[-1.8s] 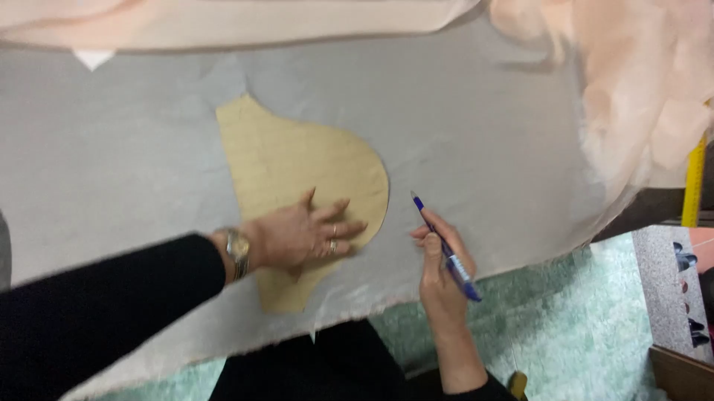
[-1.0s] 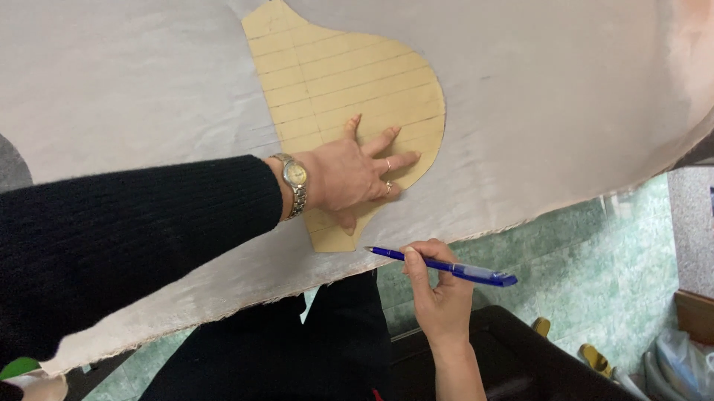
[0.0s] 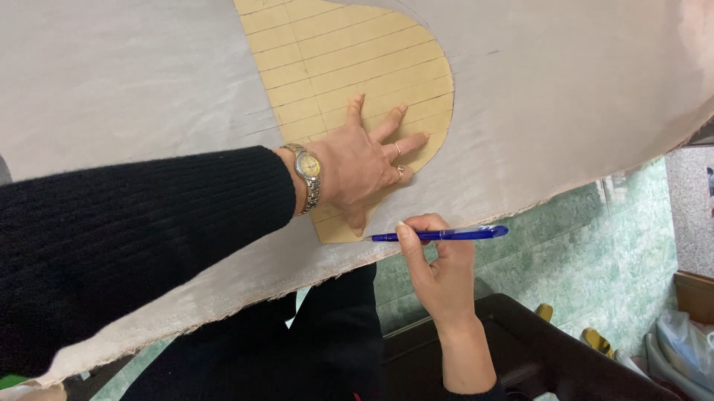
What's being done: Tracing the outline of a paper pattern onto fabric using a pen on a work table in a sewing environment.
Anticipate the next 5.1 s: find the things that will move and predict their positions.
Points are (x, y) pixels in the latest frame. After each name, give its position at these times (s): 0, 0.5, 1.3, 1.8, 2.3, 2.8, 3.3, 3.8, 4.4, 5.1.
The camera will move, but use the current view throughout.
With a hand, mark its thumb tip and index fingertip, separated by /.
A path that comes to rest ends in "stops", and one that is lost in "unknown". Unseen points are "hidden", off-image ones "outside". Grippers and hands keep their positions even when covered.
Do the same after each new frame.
tan paper sleeve pattern: (350, 98) (350, 98) (347, 102) (346, 104) (345, 102) (343, 103) (343, 102) (342, 107) stops
blue pen: (437, 235) (436, 226) (457, 208) (450, 211) (462, 198) (473, 196) (473, 193) (493, 181) (502, 171) (513, 157)
left hand: (345, 223)/(405, 179) (346, 218)/(405, 179) (342, 224)/(404, 180) (362, 201)/(399, 179) (365, 197)/(404, 172) (362, 201)/(409, 167) (369, 189)/(410, 164) (363, 192)/(408, 163) (360, 207)/(416, 155) (359, 210)/(411, 159)
right hand: (400, 225)/(395, 235) (400, 217)/(395, 230) (419, 195)/(416, 205) (413, 200)/(407, 208) (426, 186)/(418, 197) (438, 182)/(430, 192) (439, 180)/(429, 189) (458, 165)/(447, 176) (468, 156)/(459, 166) (481, 142)/(470, 154)

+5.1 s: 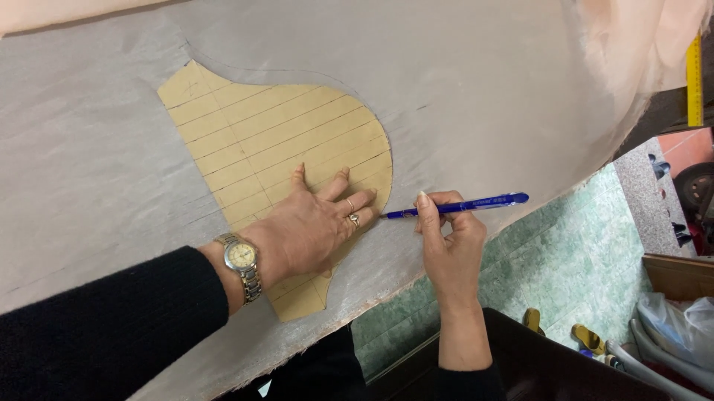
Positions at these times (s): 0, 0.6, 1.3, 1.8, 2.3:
tan paper sleeve pattern: (281, 184) (284, 178) (297, 174) (311, 183) (310, 185)
blue pen: (453, 207) (476, 184) (382, 177) (391, 176) (391, 177)
left hand: (318, 273)/(363, 213) (321, 265)/(362, 209) (330, 246)/(375, 194) (236, 255)/(233, 245) (260, 253)/(253, 247)
right hand: (420, 196)/(414, 208) (448, 162)/(435, 163) (378, 180)/(360, 160) (387, 181)/(371, 166) (387, 181)/(372, 173)

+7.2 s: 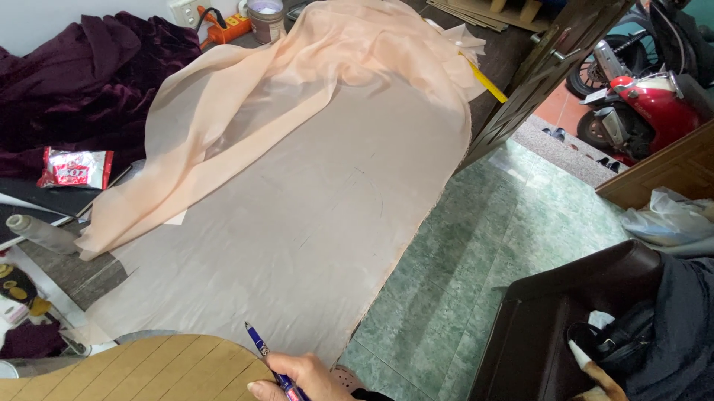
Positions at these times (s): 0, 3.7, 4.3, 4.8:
tan paper sleeve pattern: (145, 373) (212, 318) (302, 238) (324, 227)
blue pen: (274, 365) (417, 279) (452, 151) (424, 144)
right hand: (253, 383)/(280, 391) (396, 266)/(384, 276) (439, 144)/(431, 155) (410, 141)/(405, 146)

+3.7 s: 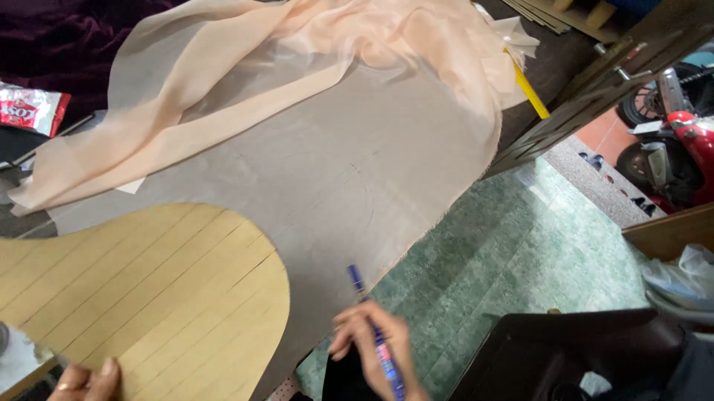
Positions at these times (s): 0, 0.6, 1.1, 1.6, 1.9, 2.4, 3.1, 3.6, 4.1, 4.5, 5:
tan paper sleeve pattern: (145, 312) (269, 238) (298, 229) (311, 225) (313, 223) (313, 223) (314, 218) stops
blue pen: (376, 334) (462, 173) (432, 156) (421, 156) (417, 151) (413, 154) (408, 161) (407, 161) (403, 164) stops
left hand: (129, 369)/(133, 378) (231, 257)/(225, 261) (265, 244)/(255, 240) (276, 240)/(262, 236) (276, 243)/(264, 240) (276, 243)/(264, 240) (281, 234)/(268, 231) stops
right hand: (353, 314)/(338, 320) (449, 162)/(437, 173) (416, 150)/(410, 154) (402, 154)/(397, 157) (399, 154)/(396, 161) (395, 153)/(392, 158) (391, 163)/(384, 164) (391, 164)/(383, 166) (385, 167)/(377, 169) (381, 170)/(372, 170) (381, 171)/(373, 170)

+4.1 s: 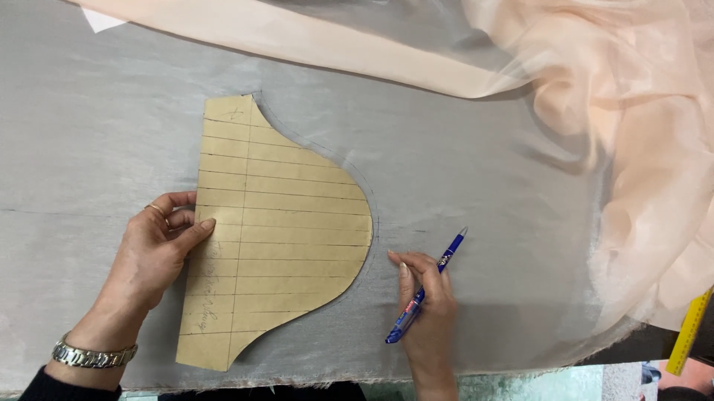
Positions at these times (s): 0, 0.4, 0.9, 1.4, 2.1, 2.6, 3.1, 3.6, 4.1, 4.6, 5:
blue pen: (426, 286) (417, 282) (417, 283) (416, 282) (387, 279) (379, 276) (380, 273) (378, 272) (380, 273) (381, 274) (390, 268)
left hand: (210, 221)/(206, 201) (211, 221)/(207, 201) (210, 221)/(205, 201) (209, 220)/(206, 198) (210, 219)/(207, 197) (210, 220)/(207, 197) (209, 220)/(206, 198) (207, 219)/(204, 198) (209, 220)/(206, 199) (208, 220)/(203, 201) (197, 242)/(186, 223)
right hand: (402, 267)/(392, 256) (393, 265)/(385, 252) (392, 266)/(386, 251) (392, 267)/(384, 252) (358, 279)/(356, 260) (352, 280)/(350, 258) (351, 276)/(352, 254) (350, 274)/(351, 253) (353, 275)/(352, 254) (359, 274)/(359, 248) (360, 269)/(366, 245)

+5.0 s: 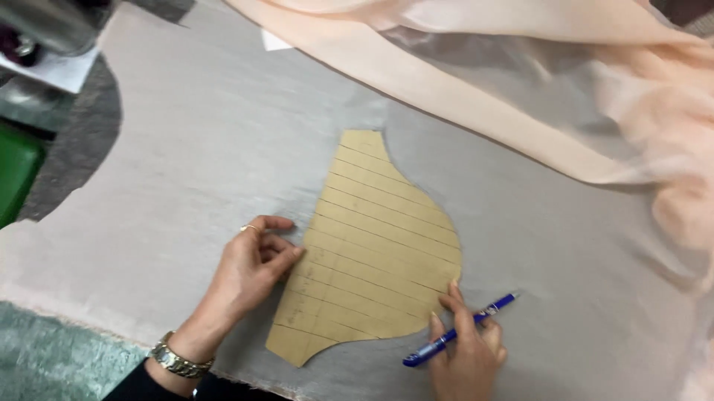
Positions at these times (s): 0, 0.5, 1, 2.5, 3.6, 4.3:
blue pen: (462, 329) (468, 326) (471, 328) (456, 326) (473, 315) (455, 324)
left hand: (300, 249)/(294, 229) (301, 256)/(292, 248) (301, 254)/(298, 245) (294, 239)/(299, 242) (314, 250)/(385, 169) (313, 249)/(381, 169)
right hand: (430, 319)/(441, 297) (435, 313)/(445, 295) (439, 314)/(448, 299) (425, 315)/(436, 297) (436, 318)/(440, 295) (419, 314)/(447, 281)

